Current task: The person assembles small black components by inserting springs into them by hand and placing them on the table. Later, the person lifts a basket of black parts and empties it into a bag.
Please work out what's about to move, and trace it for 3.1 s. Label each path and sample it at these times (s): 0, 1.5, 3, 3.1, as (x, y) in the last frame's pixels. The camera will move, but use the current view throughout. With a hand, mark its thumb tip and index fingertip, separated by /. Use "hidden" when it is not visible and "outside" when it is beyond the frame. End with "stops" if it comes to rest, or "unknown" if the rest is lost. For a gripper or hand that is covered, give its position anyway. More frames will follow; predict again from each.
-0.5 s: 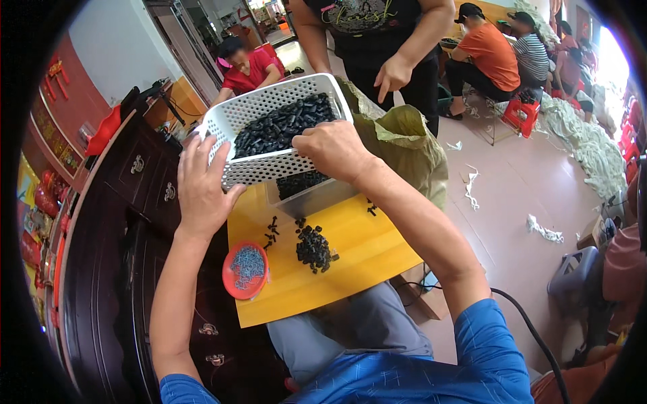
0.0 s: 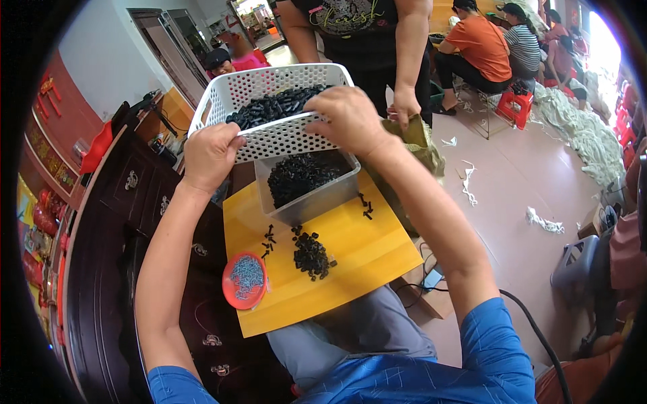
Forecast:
white perforated plastic basket: (271, 111) (379, 77) (196, 163) (192, 168)
left hand: (242, 141)/(232, 142) (396, 114)/(395, 107) (178, 200)/(178, 195) (175, 208)/(175, 205)
right hand: (314, 126)/(317, 112) (380, 176)/(380, 177) (340, 218)/(336, 209) (335, 228)/(332, 220)

